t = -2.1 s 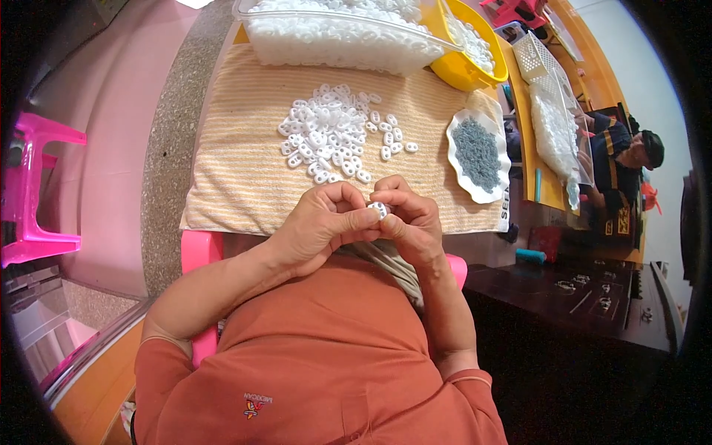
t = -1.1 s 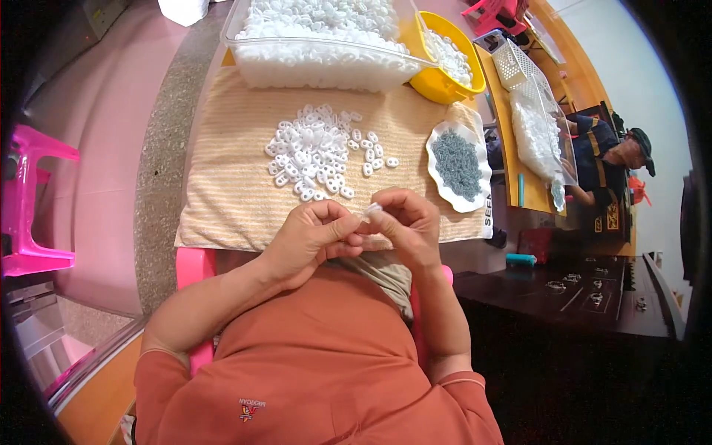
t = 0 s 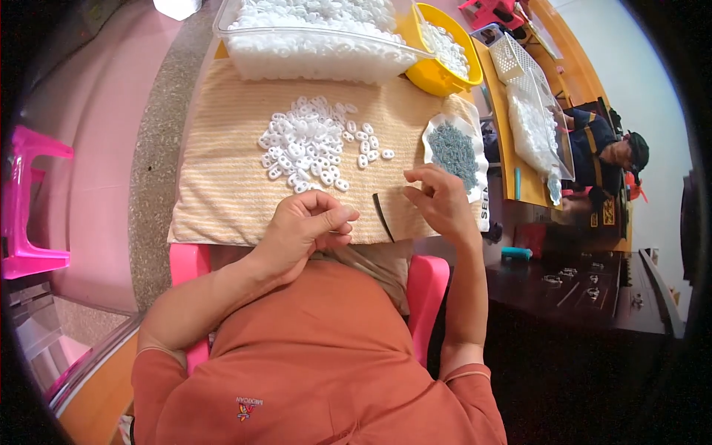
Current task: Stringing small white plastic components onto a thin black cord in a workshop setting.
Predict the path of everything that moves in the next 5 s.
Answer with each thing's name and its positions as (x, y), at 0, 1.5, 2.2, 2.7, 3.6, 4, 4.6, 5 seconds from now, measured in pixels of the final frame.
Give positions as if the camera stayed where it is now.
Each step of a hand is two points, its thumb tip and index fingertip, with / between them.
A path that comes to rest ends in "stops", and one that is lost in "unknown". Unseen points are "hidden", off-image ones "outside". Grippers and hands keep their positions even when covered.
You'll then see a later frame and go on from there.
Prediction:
left hand: (345, 209)/(345, 214) (340, 203)/(336, 207) (336, 205)/(334, 203) (339, 210)/(337, 205) (338, 208)/(335, 207) (319, 169)/(322, 160) (318, 154)/(326, 148) (327, 162)/(327, 156)
right hand: (412, 190)/(411, 177) (425, 222)/(428, 214) (419, 220)/(421, 218) (410, 202)/(411, 190) (399, 196)/(399, 191) (393, 199)/(395, 192) stops

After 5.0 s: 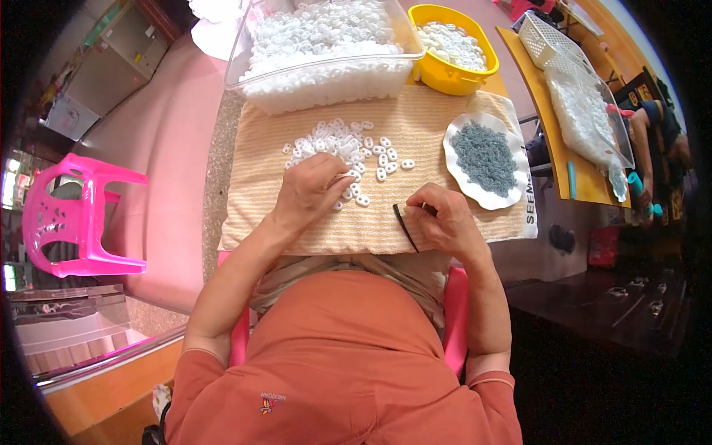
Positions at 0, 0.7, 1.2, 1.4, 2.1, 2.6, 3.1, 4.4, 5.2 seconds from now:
small white plastic insert: hidden hidden hidden hidden (344, 178) (375, 212) (379, 216) (383, 226) hidden
left hand: (346, 178)/(343, 173) (345, 168)/(346, 159) (349, 163)/(347, 158) (349, 163)/(345, 157) (343, 180)/(340, 176) (367, 209)/(365, 205) (374, 215)/(376, 212) (375, 224)/(380, 218) (378, 228)/(379, 224)
right hand: (415, 211)/(417, 207) (415, 211)/(417, 206) (416, 212)/(416, 207) (416, 212)/(415, 207) (415, 204)/(415, 202) (385, 216)/(378, 201) (385, 221)/(380, 212) (389, 222)/(395, 224) (384, 229)/(387, 230)

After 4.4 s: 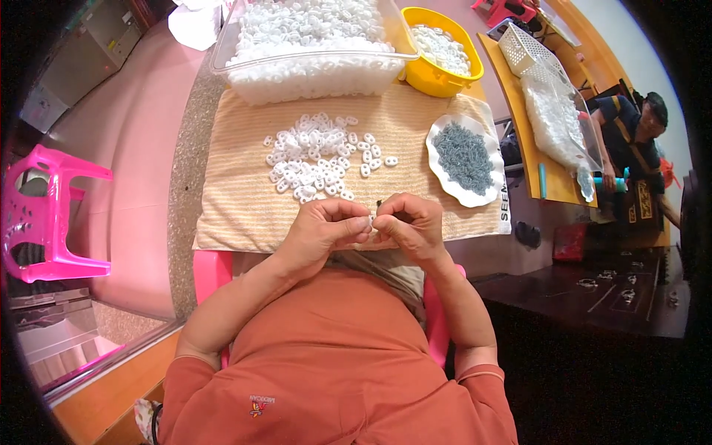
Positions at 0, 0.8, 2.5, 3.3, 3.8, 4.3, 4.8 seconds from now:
right hand: (376, 218)/(381, 220) (371, 224)/(373, 226) (377, 206)/(370, 209) (378, 205)/(371, 211) stops

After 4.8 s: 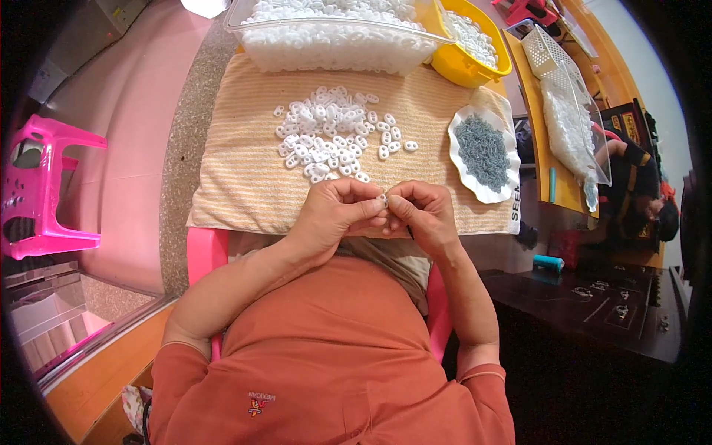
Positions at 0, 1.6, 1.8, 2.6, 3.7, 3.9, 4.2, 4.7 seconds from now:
right hand: (392, 197)/(385, 202) (394, 197)/(384, 198) (394, 197)/(384, 198) (405, 189)/(394, 186) (392, 197)/(386, 199) (391, 197)/(385, 199) (392, 195)/(385, 195) (396, 150)/(397, 148)

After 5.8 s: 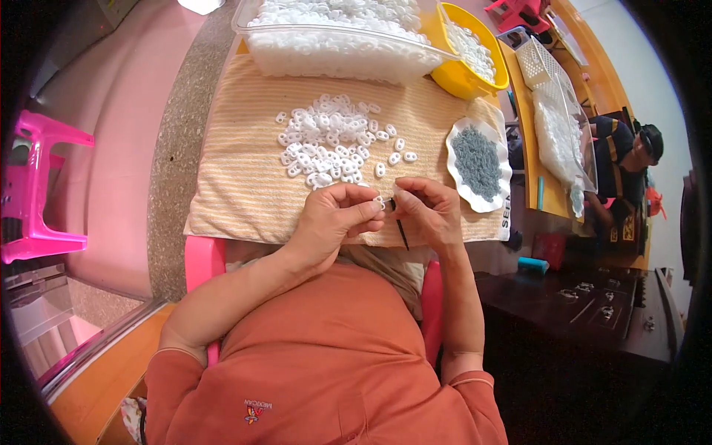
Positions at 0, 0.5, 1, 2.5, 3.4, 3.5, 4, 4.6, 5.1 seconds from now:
right hand: (402, 193)/(397, 184) (393, 208)/(386, 191) (392, 212)/(386, 195) (396, 208)/(393, 189) (401, 203)/(391, 190) (399, 206)/(390, 195) (391, 207)/(384, 201) (389, 210)/(381, 195) (400, 204)/(393, 186)

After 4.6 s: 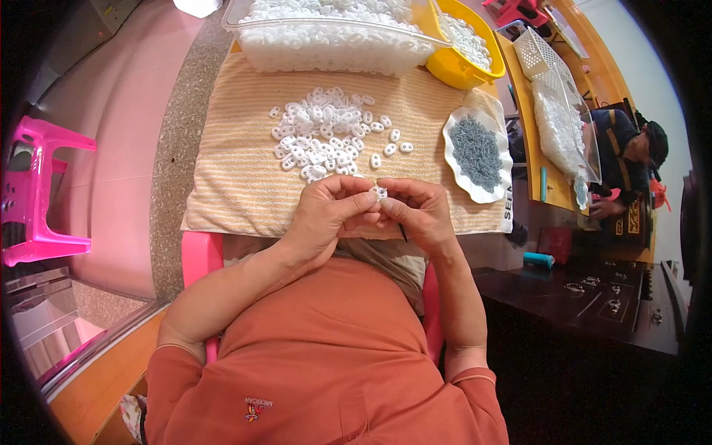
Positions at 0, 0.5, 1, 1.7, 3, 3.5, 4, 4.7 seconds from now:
left hand: (369, 194)/(372, 188) (368, 194)/(370, 188) (370, 196)/(371, 190) (371, 197)/(373, 192) (375, 199)/(376, 193) (376, 200)/(378, 196) (377, 201)/(378, 195) (376, 202)/(374, 204)
right hand: (385, 202)/(377, 187) (396, 195)/(389, 177) (398, 196)/(390, 178) (396, 198)/(389, 180) (394, 201)/(382, 185) (394, 202)/(381, 185) (394, 204)/(383, 189) (396, 211)/(384, 191)

